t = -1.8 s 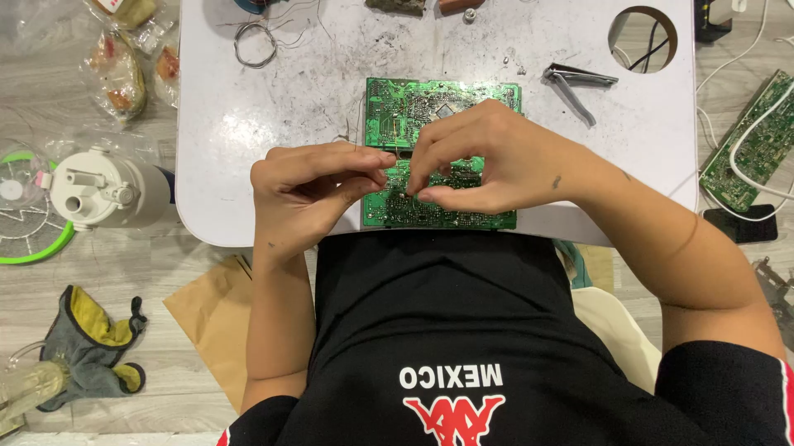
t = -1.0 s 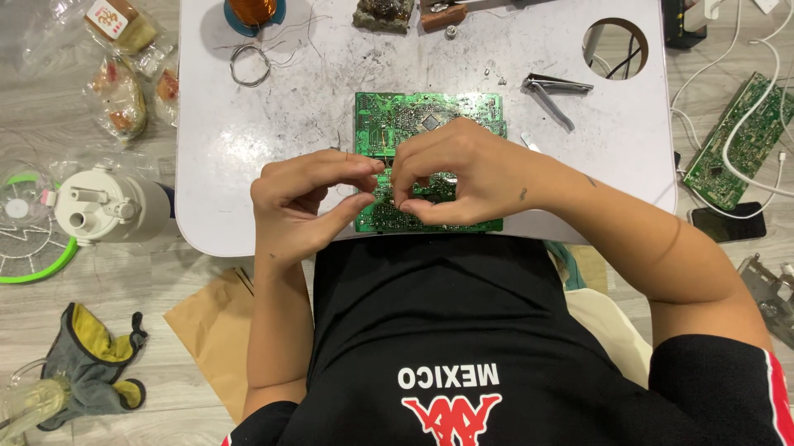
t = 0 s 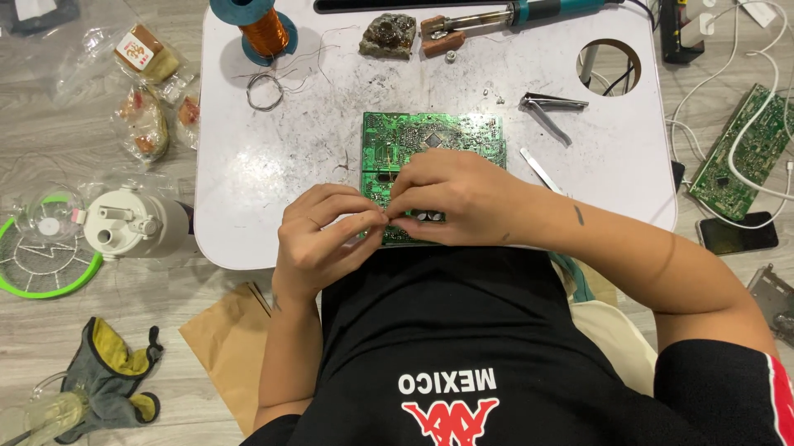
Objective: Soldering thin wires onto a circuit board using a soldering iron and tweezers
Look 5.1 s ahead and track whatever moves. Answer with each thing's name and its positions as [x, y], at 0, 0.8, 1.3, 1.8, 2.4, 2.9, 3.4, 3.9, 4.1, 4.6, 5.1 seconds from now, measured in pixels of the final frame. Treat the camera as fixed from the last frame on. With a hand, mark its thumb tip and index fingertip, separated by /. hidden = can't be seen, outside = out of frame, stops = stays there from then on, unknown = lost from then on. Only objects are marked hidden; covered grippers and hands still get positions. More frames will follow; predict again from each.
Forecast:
left hand: [387, 212]/[383, 222] [378, 205]/[381, 212] [378, 205]/[380, 207] [385, 205]/[381, 208] [384, 209]/[381, 210] [386, 210]/[382, 211] [373, 203]/[378, 207] [379, 203]/[384, 206] stops

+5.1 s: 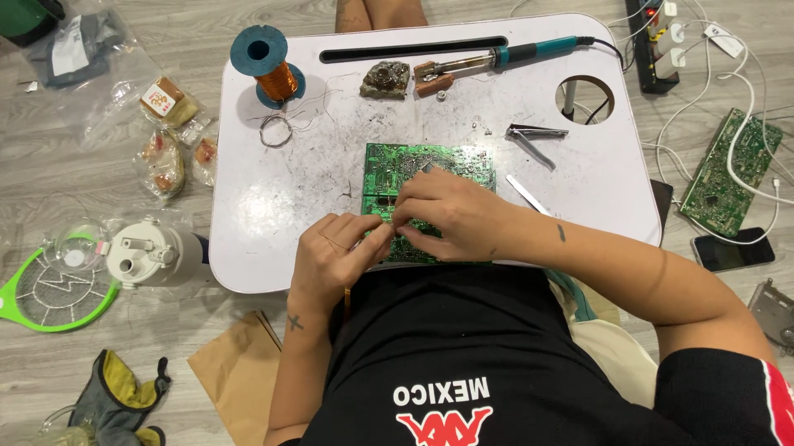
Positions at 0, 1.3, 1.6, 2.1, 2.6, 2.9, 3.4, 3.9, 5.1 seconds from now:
left hand: [391, 231]/[390, 226] [399, 241]/[390, 241] [394, 250]/[393, 257] [389, 239]/[388, 245] [387, 239]/[390, 246] [387, 241]/[390, 239] [394, 243]/[394, 245] [398, 241]/[397, 243] [396, 247]/[390, 256]
right hand: [402, 226]/[407, 225] [399, 238]/[407, 235] [395, 256]/[401, 248] [403, 237]/[410, 232] [398, 234]/[408, 233] [398, 233]/[406, 233] [402, 234]/[415, 238] [403, 233]/[414, 237] [403, 242]/[407, 247]

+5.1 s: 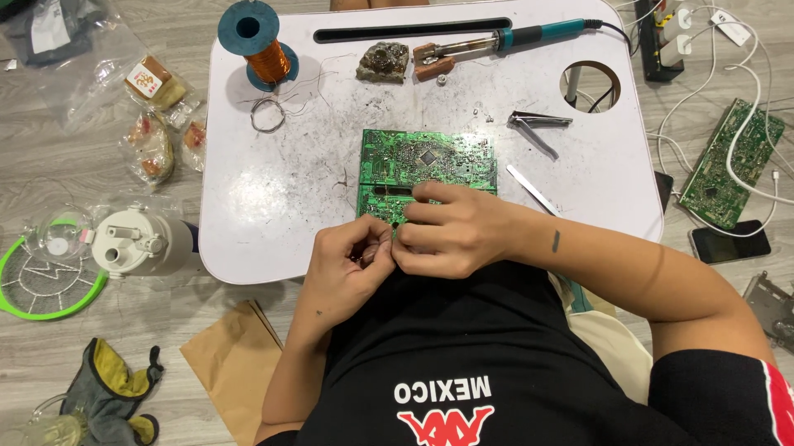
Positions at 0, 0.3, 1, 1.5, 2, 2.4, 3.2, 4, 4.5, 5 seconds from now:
left hand: [391, 245]/[386, 254] [377, 245]/[376, 239] [344, 222]/[356, 213] [339, 220]/[356, 208] [338, 225]/[359, 214] [337, 225]/[359, 215] [344, 217]/[363, 206] [349, 232]/[363, 202] [347, 229]/[359, 201] [357, 242]/[370, 214]
right hand: [399, 243]/[403, 247] [398, 243]/[403, 239] [378, 246]/[384, 243] [373, 262]/[372, 247] [370, 253]/[367, 248] [368, 252]/[368, 250] [368, 251]/[370, 252] [369, 249]/[373, 251] [367, 248]/[376, 251] [381, 251]/[385, 253]

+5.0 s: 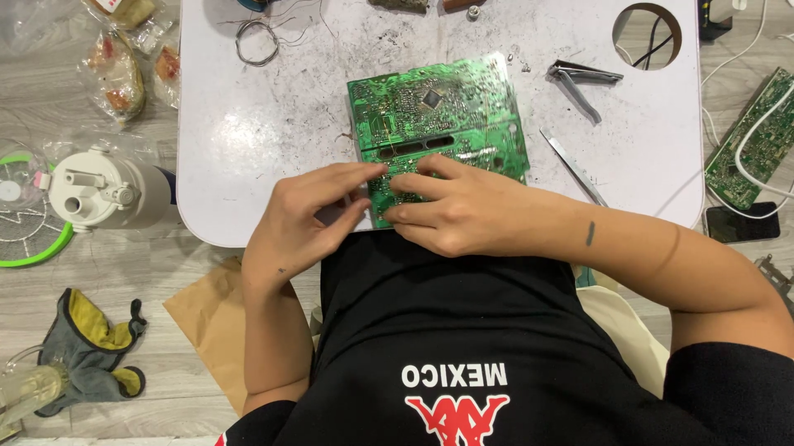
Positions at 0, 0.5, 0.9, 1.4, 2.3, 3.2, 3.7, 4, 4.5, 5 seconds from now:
green circuit board with slots: [439, 140] [420, 129] [416, 128] [414, 127] [420, 120] [415, 130] stops
left hand: [363, 200]/[380, 168] [375, 218]/[395, 207] [382, 222]/[396, 216] [380, 209]/[393, 202] [356, 161]/[360, 154] [338, 150]/[348, 139] [325, 176]/[334, 153] [337, 226]/[326, 161] [423, 249]/[432, 204] [413, 225]/[416, 213]
right hand: [395, 215]/[397, 216] [420, 224]/[428, 224] [415, 228]/[426, 218] [406, 221]/[419, 218] [408, 221]/[411, 219] [418, 222]/[422, 224] [464, 196]/[467, 182] [447, 236]/[433, 197] [451, 228]/[452, 213] [449, 220]/[440, 194]

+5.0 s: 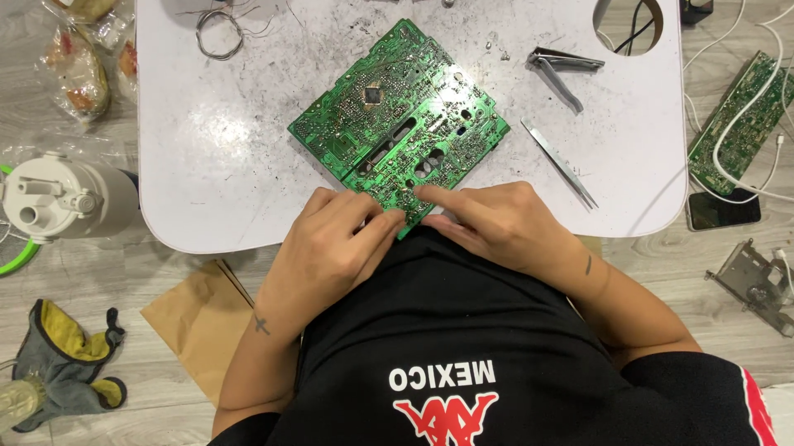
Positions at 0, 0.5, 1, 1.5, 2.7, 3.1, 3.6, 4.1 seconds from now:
thin copper wire piece: hidden hidden hidden hidden [378, 233] [369, 221] [365, 211] [362, 205]
left hand: [396, 226]/[399, 214] [378, 238]/[384, 224] [378, 231]/[381, 231] [380, 235]/[379, 238] [373, 233]/[373, 233] [366, 225]/[363, 224] [365, 211]/[352, 217] [360, 209]/[348, 215]
right hand: [434, 219]/[424, 192] [442, 216]/[417, 212] [421, 210]/[412, 218] [421, 208]/[407, 219] [420, 210]/[397, 221] [420, 210]/[398, 221] [412, 221]/[401, 222] [404, 224]/[398, 223]

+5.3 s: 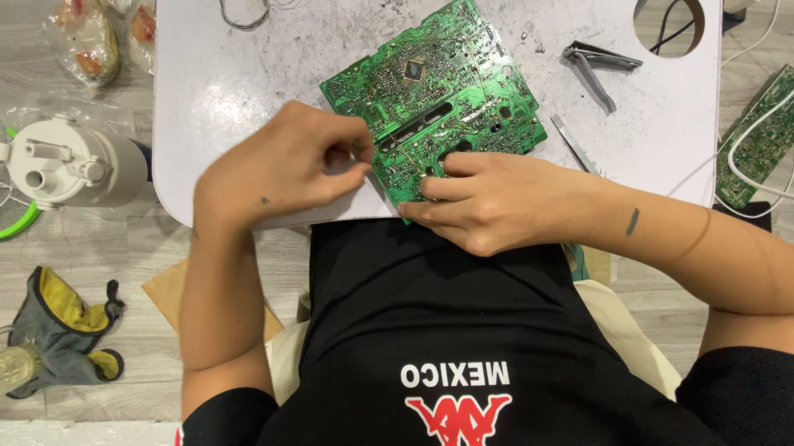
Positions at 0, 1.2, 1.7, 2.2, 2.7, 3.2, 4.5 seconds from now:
green circuit board with slots: [433, 108] [432, 110] [433, 108] [435, 106] [436, 107] [428, 111] [460, 104]
metal tweezers: [578, 151] [578, 151] [578, 151] [578, 151] [578, 151] hidden [478, 225]
thin copper wire piece: [368, 165] [325, 71] [289, 105] [239, 151] [239, 151] [239, 151] hidden
left hand: [368, 169]/[355, 172] [316, 68]/[324, 59] [296, 100]/[332, 23] [388, 204]/[392, 189] [399, 208]/[395, 200] [400, 209]/[399, 203] [382, 187]/[380, 157]
right hand: [424, 215]/[414, 210] [436, 216]/[439, 214] [438, 217]/[441, 215] [438, 215]/[428, 209] [444, 215]/[433, 212] [499, 188]/[490, 178] [520, 189]/[495, 175]

